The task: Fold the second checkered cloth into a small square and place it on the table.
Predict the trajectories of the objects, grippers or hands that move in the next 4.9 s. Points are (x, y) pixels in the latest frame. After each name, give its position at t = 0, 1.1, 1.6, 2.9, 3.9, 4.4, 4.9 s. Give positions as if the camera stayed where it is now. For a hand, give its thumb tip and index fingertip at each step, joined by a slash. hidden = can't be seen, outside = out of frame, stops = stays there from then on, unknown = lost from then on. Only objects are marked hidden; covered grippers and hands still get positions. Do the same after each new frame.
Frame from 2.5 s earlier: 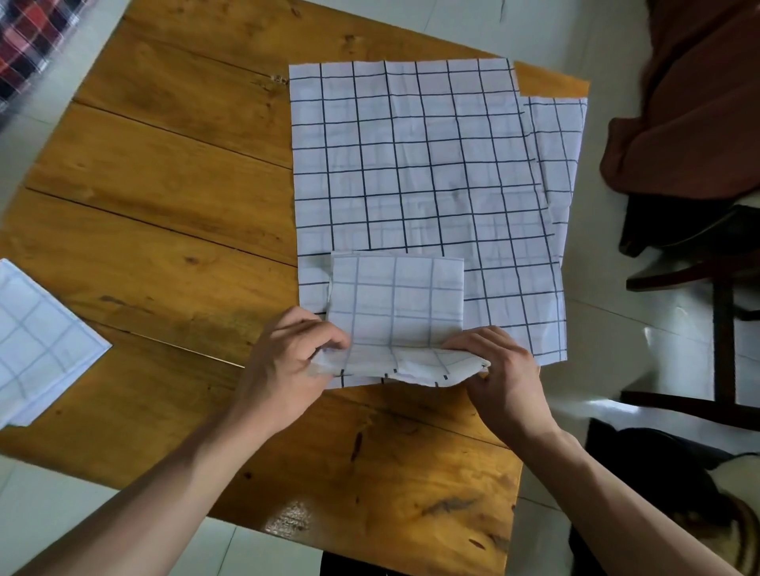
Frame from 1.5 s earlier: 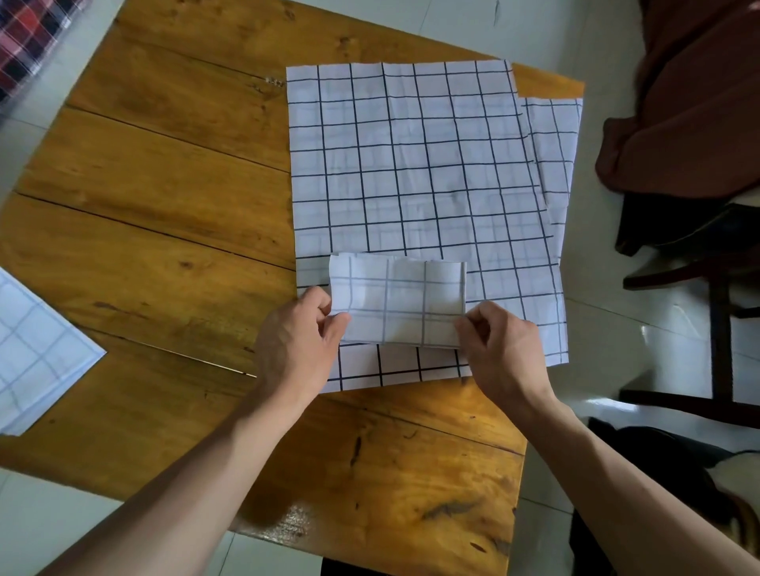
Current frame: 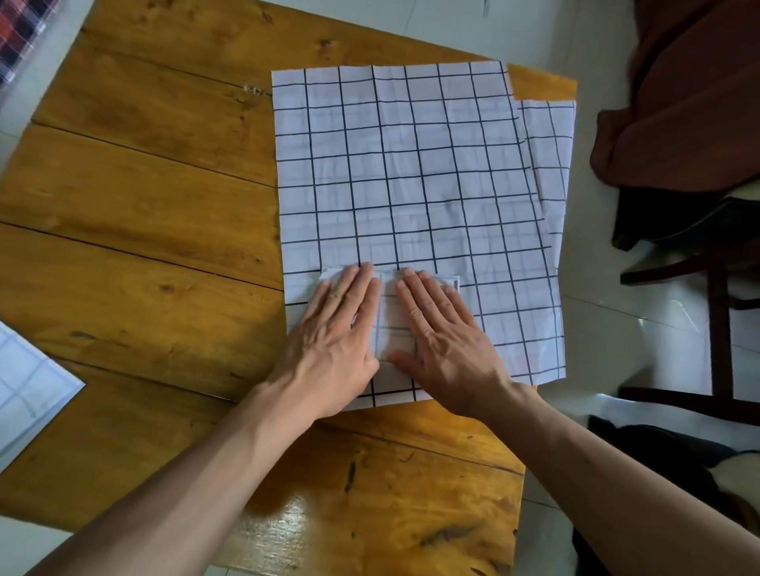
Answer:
left hand: (367, 343)/(371, 277) (342, 369)/(362, 325) (335, 377)/(381, 323) unknown
right hand: (389, 349)/(406, 282) (442, 354)/(432, 298) (428, 369)/(432, 297) unknown

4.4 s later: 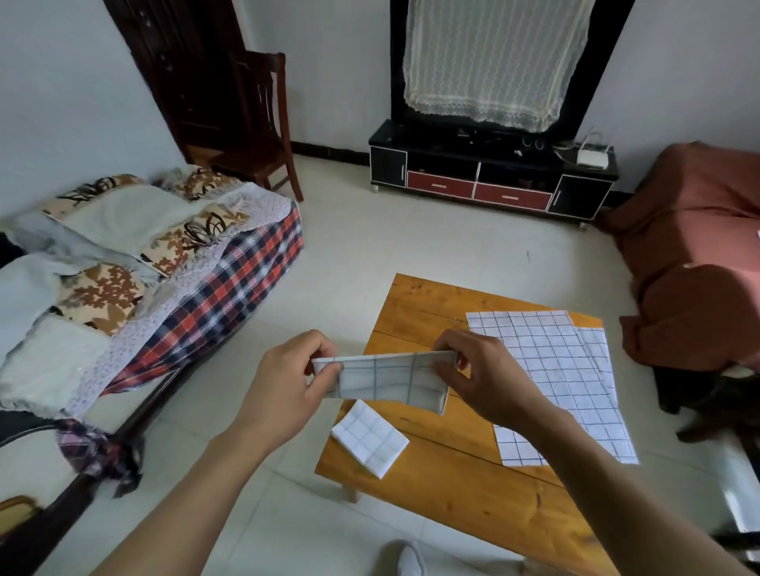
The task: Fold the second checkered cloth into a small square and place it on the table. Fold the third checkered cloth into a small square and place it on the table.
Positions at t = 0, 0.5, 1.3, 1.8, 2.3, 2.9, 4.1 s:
white checkered cloth: (387, 379) (372, 335) (382, 378) stops
left hand: (339, 363)/(332, 367) (339, 313)/(336, 313) (362, 354)/(361, 354) (364, 364)/(360, 353) (385, 334)/(386, 326) (448, 353)/(456, 335) outside
right hand: (435, 362)/(436, 361) (410, 331)/(412, 330) (410, 375)/(412, 368) (409, 383)/(418, 368) (410, 345)/(417, 333) (490, 381)/(524, 364) outside

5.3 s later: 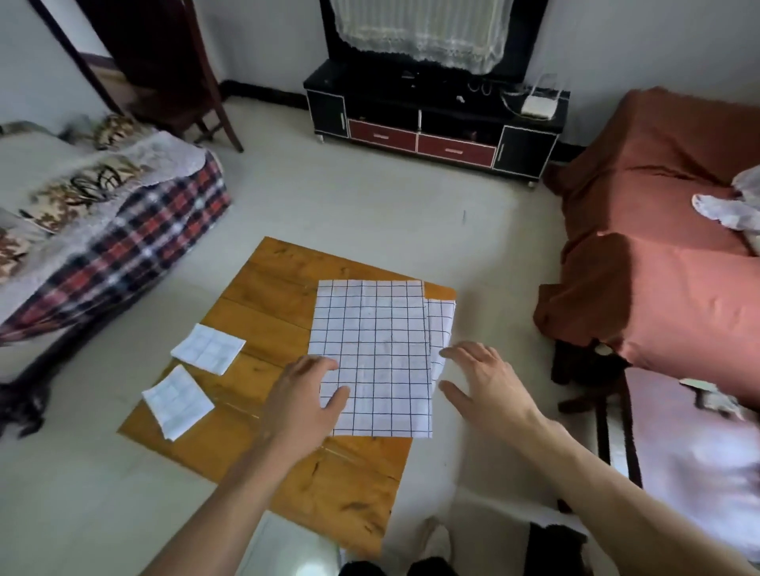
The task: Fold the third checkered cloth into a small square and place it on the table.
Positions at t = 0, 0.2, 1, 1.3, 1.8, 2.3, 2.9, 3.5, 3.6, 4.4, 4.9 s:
white checkered cloth: (370, 354) (370, 354) (370, 354) (370, 354) (370, 354) (366, 352) (365, 353) (350, 360) (344, 363) (358, 359) (361, 360)
left hand: (346, 383)/(340, 362) (320, 407)/(313, 388) (338, 433)/(337, 416) (343, 439)/(344, 414) (334, 448)/(343, 422) (337, 428)/(338, 422) (342, 433)/(334, 410) (300, 402)/(301, 406) (297, 400)/(296, 405) (312, 344)/(313, 345) (316, 336)/(316, 338)
right hand: (442, 381)/(442, 348) (423, 397)/(422, 367) (397, 431)/(396, 412) (390, 440)/(390, 412) (386, 443)/(388, 409) (379, 445)/(384, 409) (396, 406)/(392, 406) (411, 387)/(409, 388) (409, 383)/(406, 383) (404, 335)/(402, 334) (392, 321)/(390, 320)

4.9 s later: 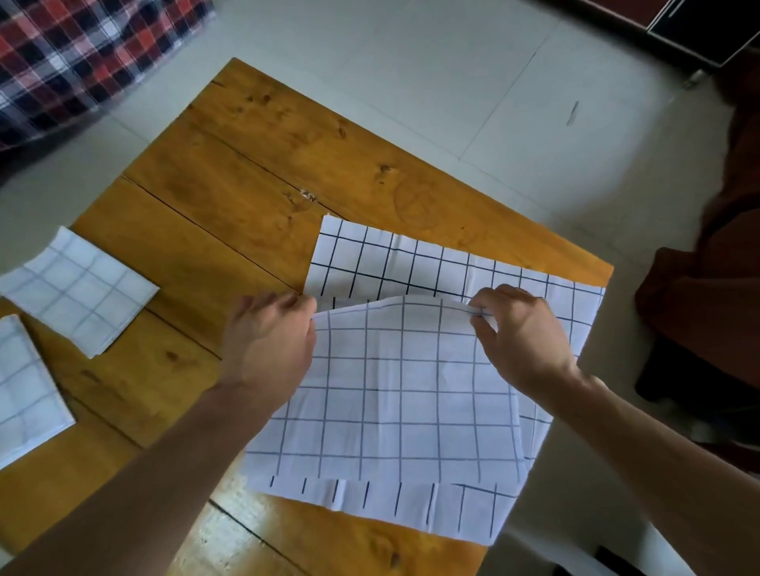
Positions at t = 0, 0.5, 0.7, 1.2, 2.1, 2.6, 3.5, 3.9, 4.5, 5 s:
white checkered cloth: (394, 392) (392, 386) (389, 384) (381, 393) (384, 392) (386, 392) (384, 395) (383, 393) (382, 399) (376, 392)
left hand: (304, 320)/(303, 325) (319, 343)/(316, 316) (337, 383)/(336, 357) (348, 478)/(337, 434) (364, 469)/(362, 426) (338, 470)/(342, 421) (267, 476)/(281, 434) (262, 479)/(280, 437) (246, 494)/(279, 440) (231, 488)/(260, 446)
right hand: (480, 319)/(476, 317) (458, 347)/(461, 311) (416, 403)/(419, 357) (396, 480)/(410, 409) (426, 469)/(447, 411) (451, 476)/(457, 419) (426, 475)/(418, 425) (495, 481)/(490, 430) (408, 489)/(421, 429) (401, 484)/(413, 419)

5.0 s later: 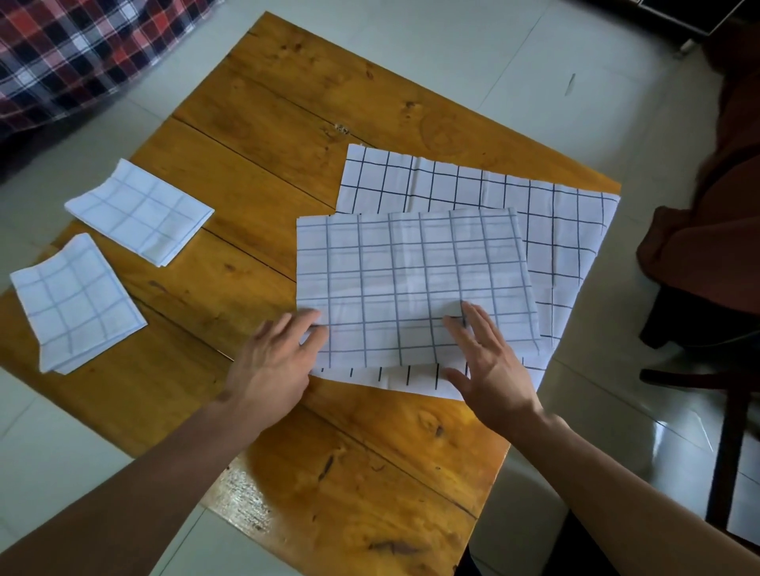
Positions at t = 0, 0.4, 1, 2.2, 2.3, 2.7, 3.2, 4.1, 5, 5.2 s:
white checkered cloth: (416, 289) (404, 279) (411, 283) (340, 187) (342, 257) (352, 340) (343, 353) (331, 329) (333, 314) (333, 314)
left hand: (290, 376)/(314, 339) (296, 360)/(303, 356) (357, 356)/(350, 360) (62, 186)/(56, 184) (153, 312)/(143, 316) (298, 451)/(305, 461) (311, 453)/(316, 452) (284, 393)/(258, 339) (270, 359)/(236, 334) (273, 359)/(238, 331)
right hand: (441, 368)/(449, 312) (437, 356)/(439, 299) (387, 365)/(379, 346) (507, 168)/(497, 125) (498, 275)/(488, 233) (480, 430)/(450, 402) (432, 424)/(412, 374) (415, 367)/(416, 359) (413, 332)/(417, 334) (414, 328)/(420, 335)

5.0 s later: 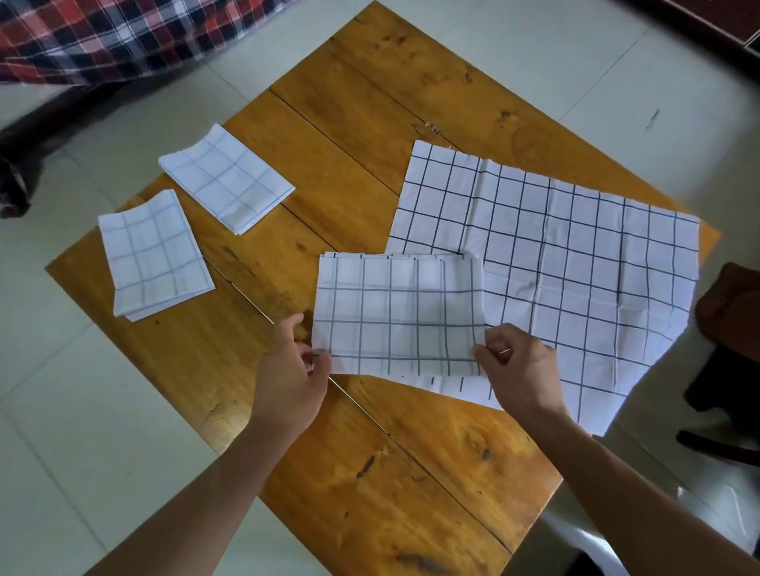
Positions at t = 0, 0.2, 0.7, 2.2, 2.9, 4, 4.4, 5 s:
left hand: (330, 346)/(299, 314) (332, 347)/(301, 312) (332, 350)/(310, 316) (400, 364)/(392, 350) (348, 363)/(348, 327) (435, 356)/(436, 310) (435, 356)/(436, 310) (438, 359)/(443, 304)
right hand: (477, 347)/(482, 351) (478, 344)/(484, 352) (476, 339)/(480, 344) (423, 362)/(429, 309) (443, 367)/(455, 310) (437, 366)/(460, 260) (466, 366)/(466, 288) (430, 373)/(438, 292)

